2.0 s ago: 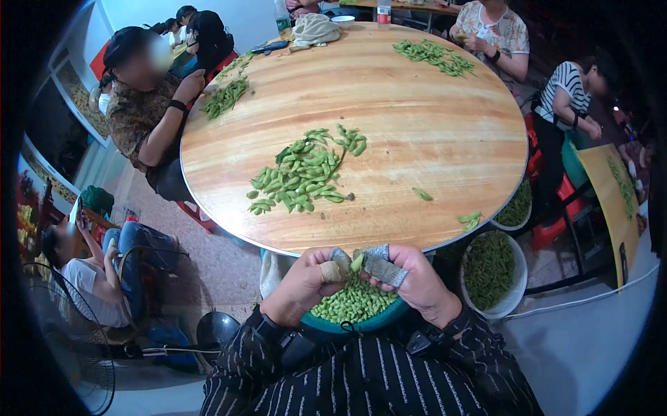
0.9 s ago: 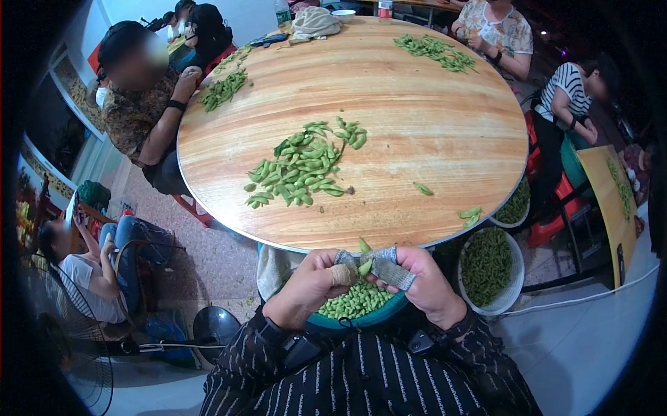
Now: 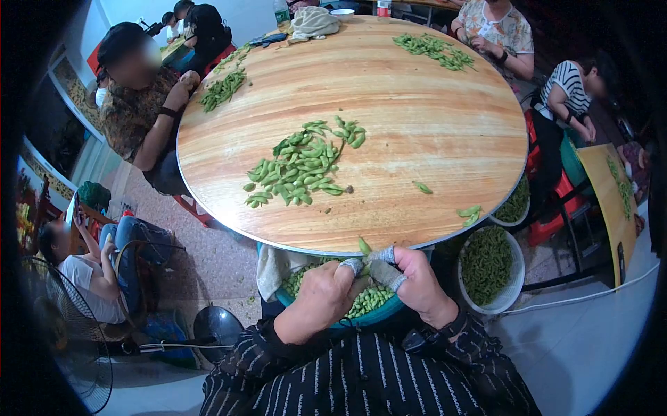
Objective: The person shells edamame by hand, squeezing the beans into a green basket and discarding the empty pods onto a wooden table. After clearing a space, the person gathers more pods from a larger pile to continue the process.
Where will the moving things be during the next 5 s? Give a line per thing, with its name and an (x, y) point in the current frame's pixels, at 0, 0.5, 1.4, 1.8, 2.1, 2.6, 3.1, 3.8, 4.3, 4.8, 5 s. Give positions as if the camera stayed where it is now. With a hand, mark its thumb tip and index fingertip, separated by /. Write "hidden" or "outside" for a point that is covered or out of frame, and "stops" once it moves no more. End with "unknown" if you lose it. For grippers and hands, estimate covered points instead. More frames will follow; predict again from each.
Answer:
green edamame pod: (364, 244) (364, 244) (359, 243) (365, 255) (362, 260) (362, 265) (356, 266) (353, 269) (332, 280) hidden hidden
left hand: (363, 283)/(352, 273) (359, 280)/(355, 291) (357, 243)/(354, 244) (355, 257)/(358, 249) (355, 263)/(355, 250) (358, 266)/(358, 253) (355, 269)/(358, 254) (350, 271)/(353, 271) (334, 278)/(343, 267) (324, 205)/(322, 194) (326, 194)/(323, 184)
right hand: (372, 267)/(366, 267) (368, 286)/(365, 278) (407, 262)/(406, 252) (374, 264)/(366, 265) (372, 264)/(363, 265) (371, 266)/(365, 269) (367, 266)/(361, 270) (359, 274)/(354, 267) (346, 286)/(347, 279) (484, 242)/(488, 231) (453, 242)/(455, 229)

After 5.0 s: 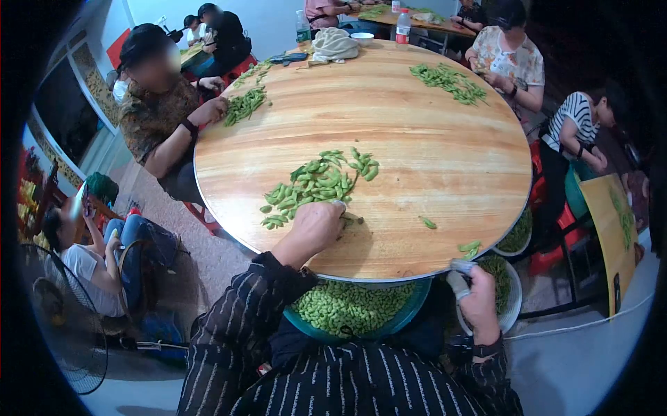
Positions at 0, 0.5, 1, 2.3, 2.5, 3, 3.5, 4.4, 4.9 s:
green edamame pod: (345, 215) (350, 239) (361, 267) (346, 275) (344, 280) (345, 280) (359, 274) (343, 283) (454, 225)
left hand: (338, 223)/(337, 213) (350, 245)/(347, 248) (357, 273)/(355, 275) (346, 278)/(347, 283) (344, 280)/(348, 283) (347, 283)/(351, 280) (350, 285)/(353, 271) (342, 284)/(348, 285) (315, 230)/(307, 228)
right hand: (451, 276)/(454, 264) (375, 256)/(368, 249) (367, 269)/(362, 272) (351, 288)/(352, 280) (353, 291)/(354, 283) (359, 299)/(359, 285) (367, 272)/(364, 268) (352, 291)/(348, 283) (475, 256)/(479, 244)

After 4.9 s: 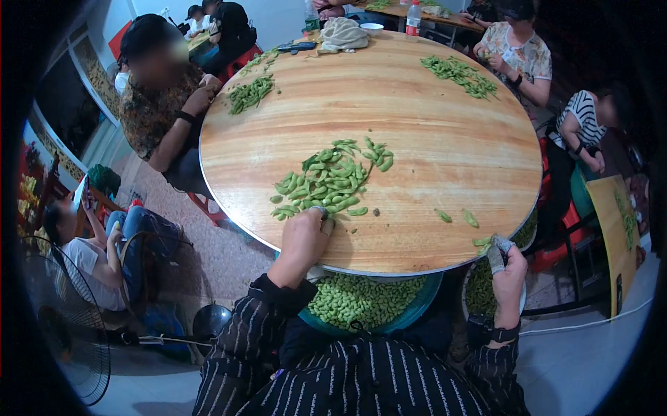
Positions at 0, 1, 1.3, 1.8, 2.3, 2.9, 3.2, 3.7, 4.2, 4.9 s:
green edamame pod: hidden hidden hidden (357, 227) (361, 219) (378, 266) (372, 263) (386, 276) stops
left hand: (330, 222)/(320, 220) (340, 236)/(332, 230) (357, 290)/(351, 278) (332, 247)/(334, 236) (369, 228)/(361, 221) (375, 256)/(376, 265) (370, 261)/(373, 269) (384, 286)/(380, 285) (383, 290)/(390, 293) (382, 292)/(377, 286)
right hand: (490, 250)/(494, 238) (389, 258)/(383, 240) (349, 225)/(343, 221) (382, 219)/(381, 213) (397, 263)/(396, 248) (395, 268)/(388, 250) (394, 264)/(389, 248) (392, 278)/(383, 271) (389, 284)/(380, 282) (389, 279)/(379, 275)

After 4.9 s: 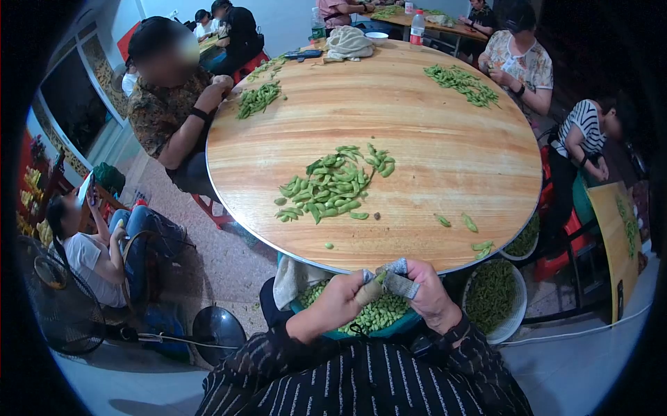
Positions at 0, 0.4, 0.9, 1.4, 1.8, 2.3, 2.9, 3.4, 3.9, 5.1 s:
green edamame pod: (380, 277) (376, 276) (344, 252) (412, 241) (456, 232) stops
green edamame pod: hidden hidden hidden hidden (358, 196) (374, 261) (389, 270) (392, 276) (389, 279) (374, 284)
left hand: (380, 291)/(376, 286) (375, 286)/(367, 285) (342, 252)/(349, 249) (345, 252)/(342, 243) (355, 206)/(353, 208) (368, 261)/(373, 253) (380, 276)/(392, 279) (387, 283)/(389, 288) (384, 288)/(374, 283) (376, 288)/(377, 294)
right hand: (387, 279)/(378, 275) (382, 281)/(373, 279) (355, 256)/(357, 250) (442, 224)/(441, 218) (439, 259)/(441, 246) (379, 273)/(376, 261) (400, 275)/(390, 269) (399, 278)/(389, 272) (396, 278)/(386, 275) (380, 289)/(377, 281)

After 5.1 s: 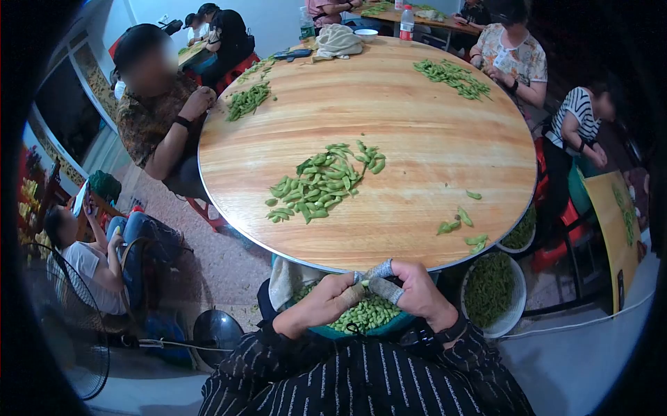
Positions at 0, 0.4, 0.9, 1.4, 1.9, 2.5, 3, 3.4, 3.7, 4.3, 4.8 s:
green edamame pod: (365, 282) (367, 273) (359, 271) (366, 261) (434, 230) stops
green edamame pod: hidden hidden hidden hidden (322, 210) (318, 253) (357, 266) (362, 270) (361, 270) (363, 271) (355, 270)
left hand: (367, 286)/(370, 292) (353, 277)/(352, 268) (351, 275)/(355, 266) (331, 271)/(339, 269) (325, 221)/(315, 218) (320, 243)/(326, 238) (351, 271)/(351, 253) (360, 278)/(356, 258) (362, 277)/(358, 257) (357, 274)/(359, 282) (350, 272)/(359, 269)
right hand: (372, 286)/(368, 279) (377, 273)/(376, 268) (358, 277)/(356, 268) (373, 255)/(367, 252) (457, 243)/(461, 228) (402, 212)/(401, 203) (368, 273)/(359, 267) (369, 275)/(361, 273) (366, 272)/(360, 275) (368, 278)/(362, 273) (370, 275)/(371, 267)

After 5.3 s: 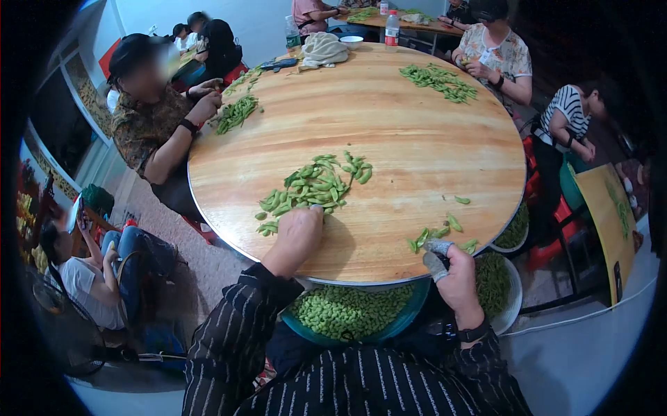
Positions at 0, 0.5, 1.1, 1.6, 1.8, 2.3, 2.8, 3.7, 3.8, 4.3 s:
green edamame pod: (317, 211) (359, 276) (361, 285) (359, 281) (361, 281) (342, 274) hidden hidden hidden hidden
left hand: (317, 219)/(312, 219) (358, 276)/(357, 284) (359, 290)/(360, 291) (361, 291)/(352, 280) (361, 293)/(357, 290) (339, 278)/(348, 275) (296, 240)/(291, 236) (332, 312)/(338, 298) (337, 310)/(344, 297) (314, 219)/(319, 209)
right hand: (426, 258)/(430, 245) (372, 276)/(364, 275) (367, 284)/(362, 286) (363, 281)/(361, 281) (364, 285)/(359, 285) (355, 279)/(354, 271) (392, 247)/(387, 232) (361, 304)/(352, 291) (366, 282)/(357, 268) (426, 230)/(422, 219)

